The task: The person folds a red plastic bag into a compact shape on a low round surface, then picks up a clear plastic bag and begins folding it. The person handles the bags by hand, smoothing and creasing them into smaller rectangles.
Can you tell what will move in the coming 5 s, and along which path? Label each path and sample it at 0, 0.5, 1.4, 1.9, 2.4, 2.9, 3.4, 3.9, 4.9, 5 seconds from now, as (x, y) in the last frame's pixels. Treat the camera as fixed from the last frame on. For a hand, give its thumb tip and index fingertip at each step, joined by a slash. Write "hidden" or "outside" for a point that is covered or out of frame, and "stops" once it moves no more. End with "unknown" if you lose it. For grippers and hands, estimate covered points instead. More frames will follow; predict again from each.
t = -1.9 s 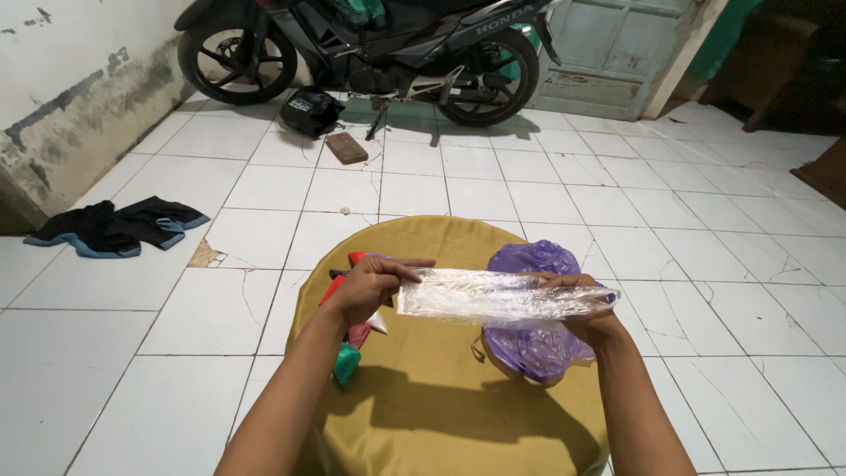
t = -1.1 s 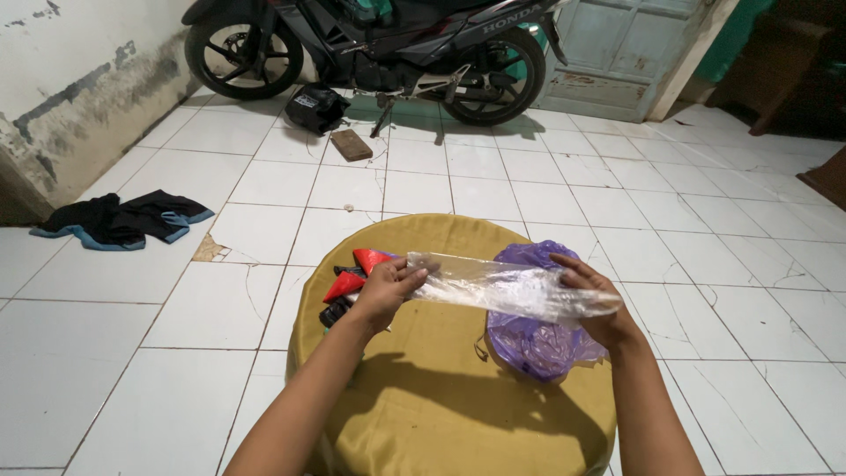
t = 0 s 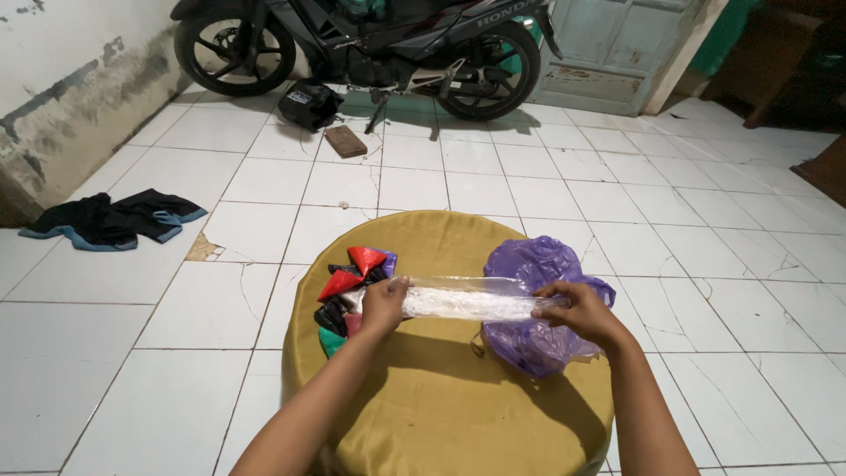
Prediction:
clear plastic bag: (481, 301) (478, 303) (456, 315) (451, 320) (459, 318) (475, 326) (453, 334) (412, 316) (446, 294) (446, 292)
left hand: (406, 279)/(407, 286) (405, 281)/(411, 289) (410, 295)/(415, 312) (414, 299)/(418, 314) (396, 298)/(392, 315) (406, 317)/(397, 321) (387, 310)/(384, 325) (374, 285)/(375, 287) (375, 265)/(381, 253) (375, 266)/(382, 252)
right hand: (534, 312)/(534, 300) (549, 304)/(541, 287) (460, 324)/(468, 316) (465, 324)/(462, 315) (511, 329)/(500, 321) (426, 318)/(436, 296) (399, 328)/(412, 306) (431, 318)/(449, 294) (490, 308)/(480, 296) (491, 304)/(483, 293)

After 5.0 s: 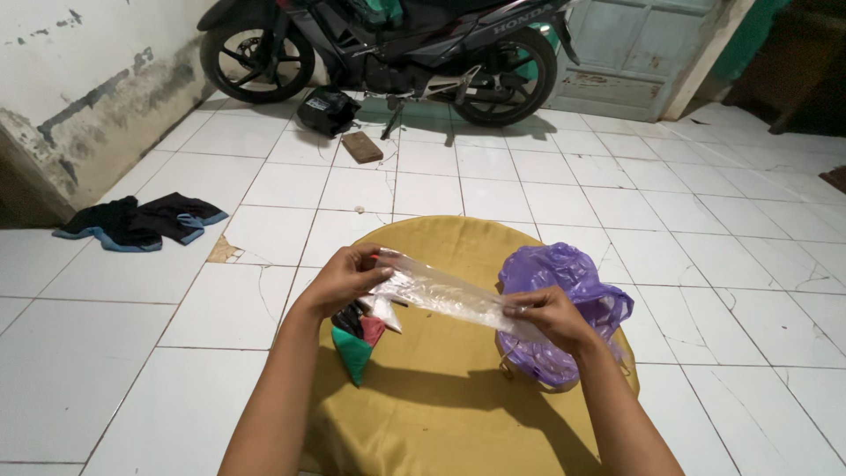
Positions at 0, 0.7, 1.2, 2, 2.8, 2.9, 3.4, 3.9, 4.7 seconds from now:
clear plastic bag: (461, 299) (463, 296) (467, 285) (458, 273) (452, 269) (453, 272) (441, 290) (455, 352) (468, 348)
left hand: (391, 272)/(398, 258) (382, 280)/(395, 276) (394, 255)/(395, 248) (420, 246)/(419, 231) (403, 241)/(418, 228) (394, 237)/(413, 222) (382, 229)/(398, 220) (474, 273)/(491, 290) (460, 259)/(467, 280)
right hand: (507, 311)/(499, 300) (525, 315)/(508, 302) (520, 304)/(504, 299) (509, 296)/(498, 275) (495, 306)/(480, 294) (493, 309)/(478, 299) (482, 332)/(458, 332) (486, 273)/(474, 275) (479, 280)/(472, 261)

